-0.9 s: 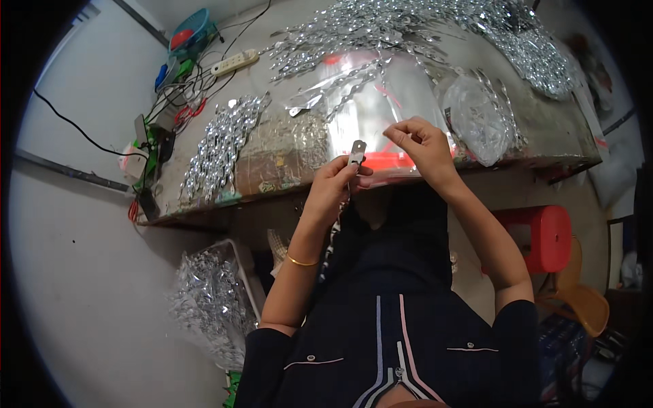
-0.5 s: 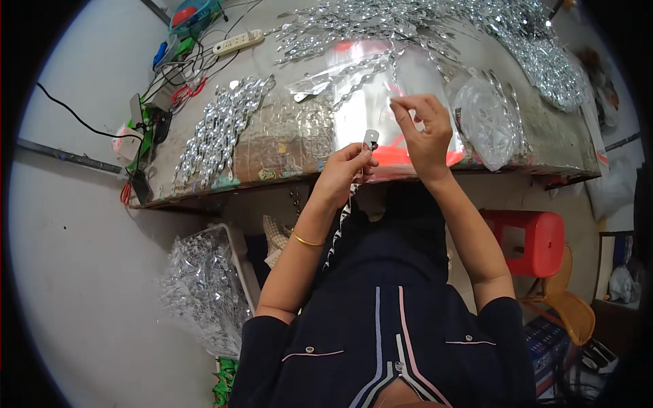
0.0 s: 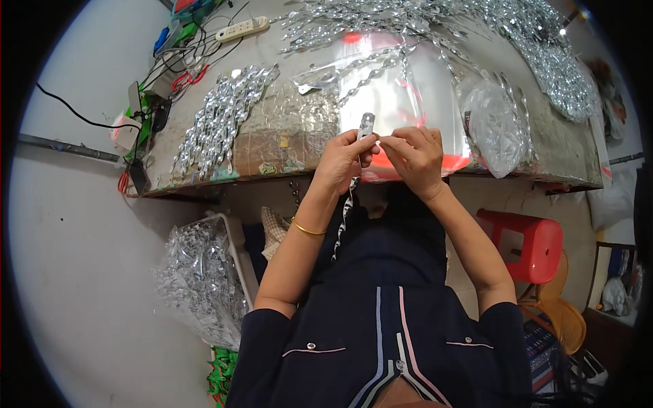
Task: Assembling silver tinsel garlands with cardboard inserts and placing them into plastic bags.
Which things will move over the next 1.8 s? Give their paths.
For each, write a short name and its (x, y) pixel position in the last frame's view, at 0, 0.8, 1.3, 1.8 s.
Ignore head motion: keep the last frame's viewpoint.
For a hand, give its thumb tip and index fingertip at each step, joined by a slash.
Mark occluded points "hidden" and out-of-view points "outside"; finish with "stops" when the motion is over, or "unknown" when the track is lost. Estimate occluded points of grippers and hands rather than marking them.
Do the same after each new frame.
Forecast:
left hand: (372, 134)/(375, 139) (374, 140)/(372, 148) (366, 136)/(366, 144) (374, 143)/(373, 155)
right hand: (388, 145)/(388, 141) (367, 123)/(371, 122) (398, 127)/(392, 131) (382, 133)/(378, 134)

